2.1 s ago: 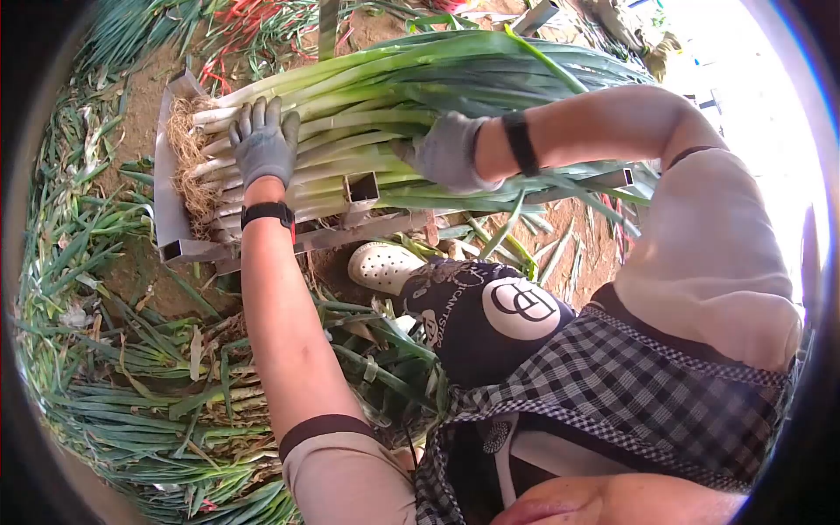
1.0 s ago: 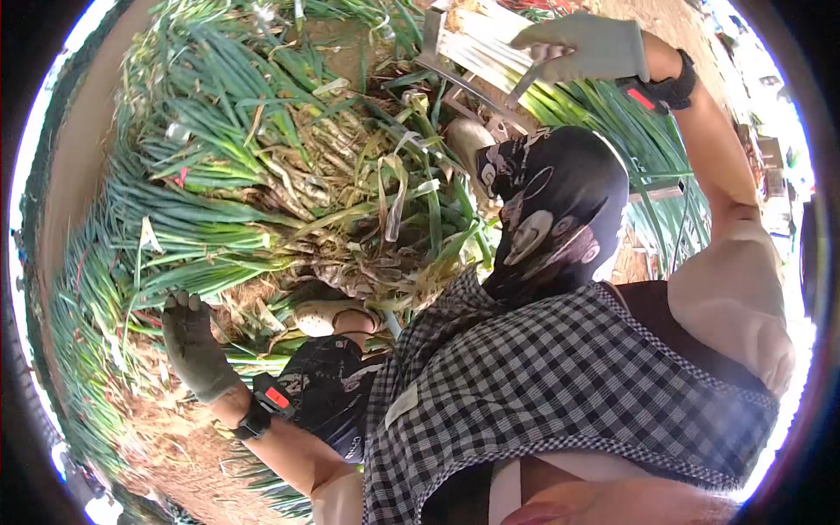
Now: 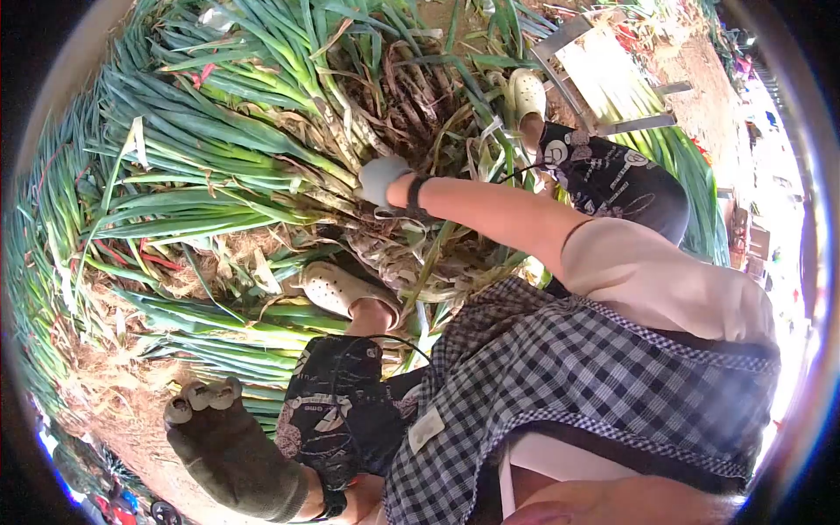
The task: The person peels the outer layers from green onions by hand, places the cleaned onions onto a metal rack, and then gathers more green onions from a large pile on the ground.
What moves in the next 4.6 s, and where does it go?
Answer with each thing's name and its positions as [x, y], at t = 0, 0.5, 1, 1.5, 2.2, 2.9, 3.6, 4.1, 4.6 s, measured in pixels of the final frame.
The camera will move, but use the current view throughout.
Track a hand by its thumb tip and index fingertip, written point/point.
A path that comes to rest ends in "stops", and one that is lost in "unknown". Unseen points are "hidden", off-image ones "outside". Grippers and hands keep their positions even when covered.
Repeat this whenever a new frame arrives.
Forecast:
large green onion: [289, 148] [280, 151] [236, 308] [349, 445] outside [331, 314] [410, 299] [469, 240] [448, 235]
right hand: [357, 195]/[379, 186] [367, 214]/[364, 189] [406, 309]/[384, 274] [383, 235]/[391, 236] [412, 213]/[406, 199] [586, 314]/[569, 276] [559, 286]/[566, 244] [592, 299]/[568, 275] [518, 278]/[510, 245]

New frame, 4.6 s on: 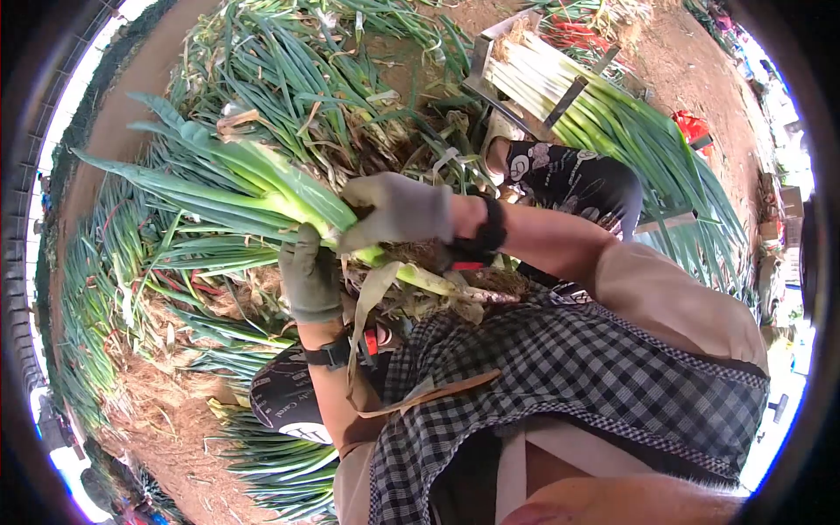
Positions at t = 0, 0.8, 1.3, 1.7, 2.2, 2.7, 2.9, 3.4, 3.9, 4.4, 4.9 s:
large green onion: [322, 220] [341, 207] [341, 219] [365, 181] [358, 204] [320, 243] [338, 238] [333, 256] [326, 263] [315, 252] [317, 226]
left hand: [302, 226]/[310, 208] [346, 221]/[351, 212] [338, 228]/[354, 219] [407, 229]/[405, 212] [431, 261]/[420, 243] [326, 241]/[325, 242] [346, 235]/[353, 235] [305, 254]/[308, 220] [290, 270]/[292, 228] [287, 259]/[292, 243] [302, 234]/[307, 231]
right hand: [349, 232]/[354, 215] [353, 203]/[361, 194] [465, 198]/[470, 193] [352, 194]/[363, 178] [362, 202]/[378, 202] [361, 227]/[361, 229] [380, 245]/[377, 239] [380, 259]/[370, 257] [376, 268]/[362, 259] [400, 293]/[405, 289] [395, 252]/[401, 234]

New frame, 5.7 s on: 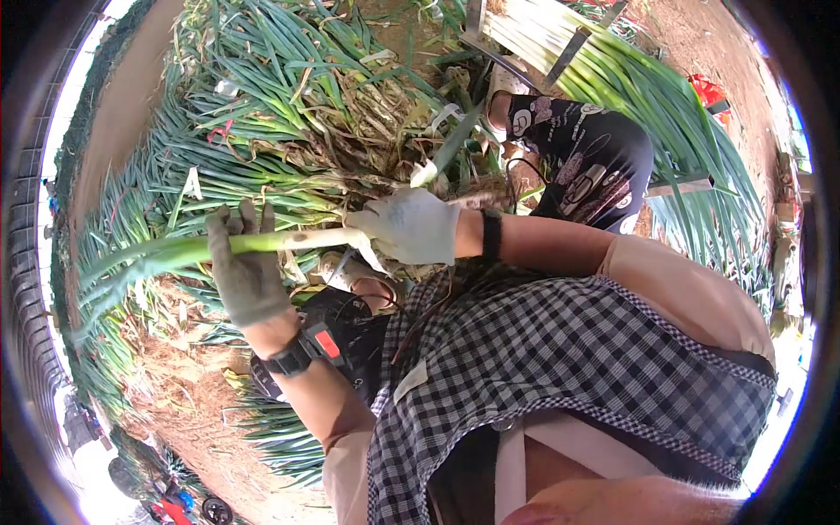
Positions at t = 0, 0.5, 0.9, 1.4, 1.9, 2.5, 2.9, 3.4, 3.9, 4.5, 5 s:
large green onion: [269, 241] [271, 239] [276, 242] [263, 269] [255, 290] [253, 292] [215, 256] [245, 280] [253, 287] [221, 318] [216, 312]
left hand: [211, 232]/[224, 212] [226, 228]/[237, 204] [213, 252]/[221, 222] [178, 284]/[184, 264] [169, 325]/[169, 288] [159, 327]/[158, 297] [122, 245]/[139, 230] [169, 267]/[178, 263] [177, 286]/[185, 281] [146, 347]/[152, 328] [160, 328]/[174, 316]
right hand: [381, 239]/[357, 213] [318, 233]/[325, 221] [342, 175]/[330, 177] [423, 199]/[435, 182] [323, 230]/[299, 226] [398, 220]/[367, 186] [306, 294]/[307, 284] [354, 304]/[362, 298] [424, 317]/[412, 284] [394, 154]/[395, 133] [342, 199]/[354, 187]

